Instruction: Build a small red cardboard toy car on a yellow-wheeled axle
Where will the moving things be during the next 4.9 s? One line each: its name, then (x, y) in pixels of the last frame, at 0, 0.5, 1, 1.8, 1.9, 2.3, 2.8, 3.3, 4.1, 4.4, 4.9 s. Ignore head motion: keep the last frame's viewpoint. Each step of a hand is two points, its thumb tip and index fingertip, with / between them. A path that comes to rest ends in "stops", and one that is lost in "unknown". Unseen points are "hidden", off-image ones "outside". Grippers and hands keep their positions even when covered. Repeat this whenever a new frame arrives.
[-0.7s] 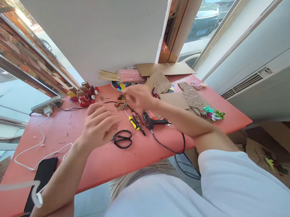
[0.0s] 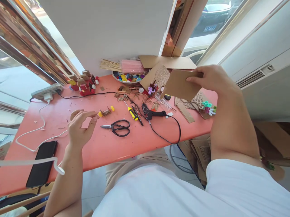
rectangular brown cardboard sheet: (182, 85) (124, 105) (69, 96) (85, 101) (89, 100) (97, 100) (99, 96) (99, 98) (61, 98) (117, 119) (125, 117)
black scissors: (117, 127) (117, 127) (121, 126) (124, 129) (125, 129) (128, 124) (130, 122) (145, 112) (124, 138) (127, 139) (123, 136)
left hand: (96, 115)/(99, 116) (118, 110)/(117, 110) (77, 100)/(74, 105) (103, 105)/(100, 108) (106, 105)/(103, 109) (116, 107)/(111, 111) (119, 105)/(113, 108) (117, 107)/(112, 109) (50, 106)/(56, 110) (94, 122)/(102, 125) (102, 122)/(111, 125)
right hand: (184, 81)/(188, 82) (125, 92)/(121, 85) (126, 134)/(124, 131) (115, 137)/(121, 133) (116, 138)/(122, 134) (117, 130)/(125, 128) (120, 124)/(128, 127) (145, 106)/(139, 116) (126, 139)/(125, 138) (127, 137)/(122, 134) (129, 129)/(135, 129)

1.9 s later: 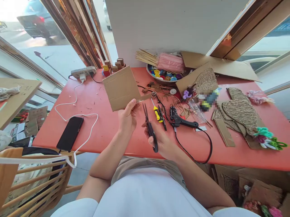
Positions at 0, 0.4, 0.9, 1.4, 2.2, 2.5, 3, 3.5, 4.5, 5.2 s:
rectangular brown cardboard sheet: (121, 89) (132, 90) (136, 87) (135, 89) (99, 80) (141, 116) (148, 117) (154, 102) (137, 87) (122, 81)
black scissors: (150, 128) (156, 124) (159, 123) (180, 118) (141, 134) (144, 137) (143, 133) stops
left hand: (137, 98)/(131, 100) (149, 103)/(140, 105) (153, 102)/(143, 103) (150, 103)/(141, 103) (88, 86)/(90, 91) (123, 112)/(127, 116) (132, 115)/(135, 119) (149, 118)/(147, 126) (119, 97)/(121, 96) (111, 90)/(110, 92)
right hand: (140, 135)/(144, 131) (143, 127)/(150, 127) (148, 122)/(153, 127) (184, 111)/(167, 118) (143, 136)/(142, 135) (144, 135)/(140, 130) (157, 130)/(159, 131) (157, 116)/(165, 122) (146, 92)/(140, 88) (136, 87)/(136, 80)

